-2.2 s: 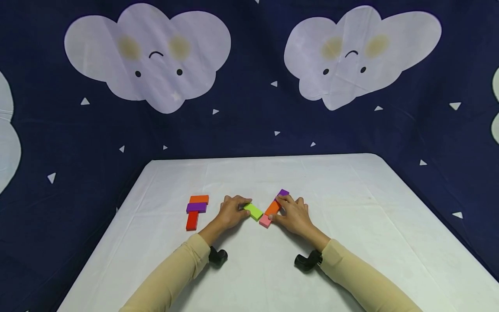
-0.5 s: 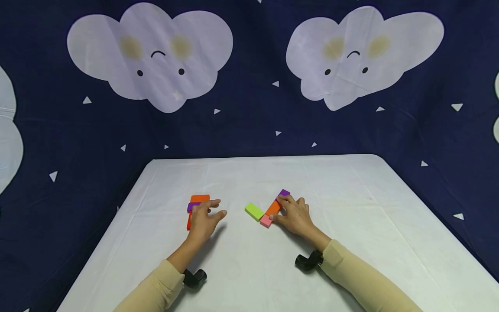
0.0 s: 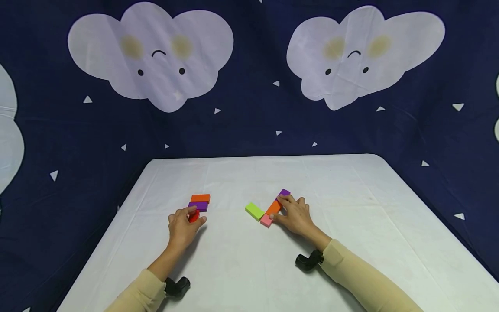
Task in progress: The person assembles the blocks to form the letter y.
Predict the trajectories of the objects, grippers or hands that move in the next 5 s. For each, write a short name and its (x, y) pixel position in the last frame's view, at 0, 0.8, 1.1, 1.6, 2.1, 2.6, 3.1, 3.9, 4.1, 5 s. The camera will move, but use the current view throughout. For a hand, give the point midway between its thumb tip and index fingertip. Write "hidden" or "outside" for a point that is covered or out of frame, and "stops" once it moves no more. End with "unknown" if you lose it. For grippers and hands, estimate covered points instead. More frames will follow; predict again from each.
red block: (193, 218) (192, 220) (188, 221) (187, 221) (191, 218) (212, 201) (230, 197) (238, 199) stops
left hand: (200, 214) (191, 221) (186, 223) (184, 223) (189, 219) (210, 201) (228, 196) (237, 198) stops

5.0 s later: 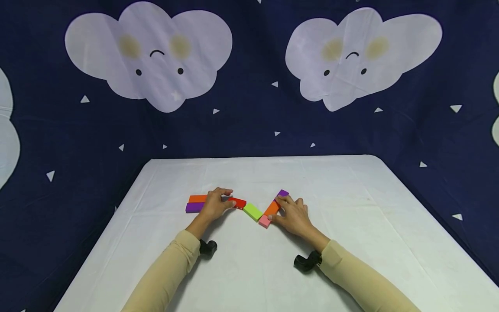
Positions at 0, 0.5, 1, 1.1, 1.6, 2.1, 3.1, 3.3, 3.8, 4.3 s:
left hand: (234, 197) (234, 199) (236, 200) (236, 199) (239, 197) (240, 197) (234, 194) (226, 196) (199, 200) (188, 202)

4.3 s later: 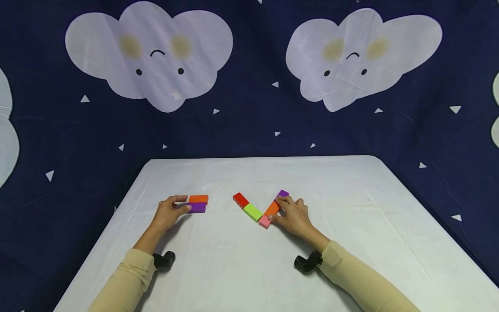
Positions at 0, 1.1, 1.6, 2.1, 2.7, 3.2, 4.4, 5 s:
purple block: (196, 208) (198, 209) (192, 212) (192, 212) (192, 213) (204, 217) (246, 231) (251, 232)
left hand: (188, 203) (189, 210) (184, 213) (188, 213) (189, 214) (201, 219) (245, 232) (251, 234)

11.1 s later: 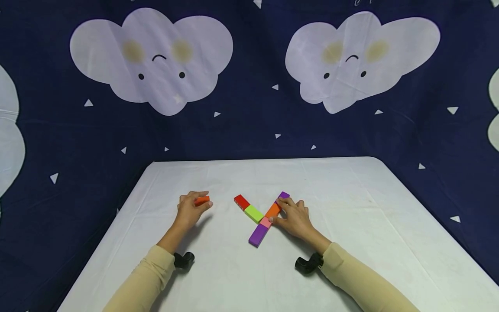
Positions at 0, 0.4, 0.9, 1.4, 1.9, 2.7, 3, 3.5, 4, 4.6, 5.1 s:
orange block: (201, 200) (201, 200) (201, 200) (201, 202) (201, 202) (207, 207) (215, 213) (225, 228) (232, 241) (237, 250) (238, 251)
left hand: (210, 198) (202, 196) (200, 198) (200, 202) (199, 202) (207, 207) (213, 214) (225, 229) (232, 243) (236, 252) (237, 251)

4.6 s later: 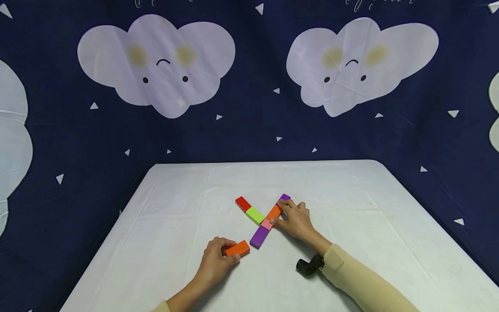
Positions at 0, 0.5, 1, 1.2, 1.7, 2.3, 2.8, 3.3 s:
orange block: (238, 250) (239, 252) (239, 252) (239, 252) (239, 253) (242, 255) (246, 256) (248, 255)
left hand: (237, 253) (239, 253) (240, 248) (240, 251) (237, 254) (242, 256) (247, 258) (248, 258)

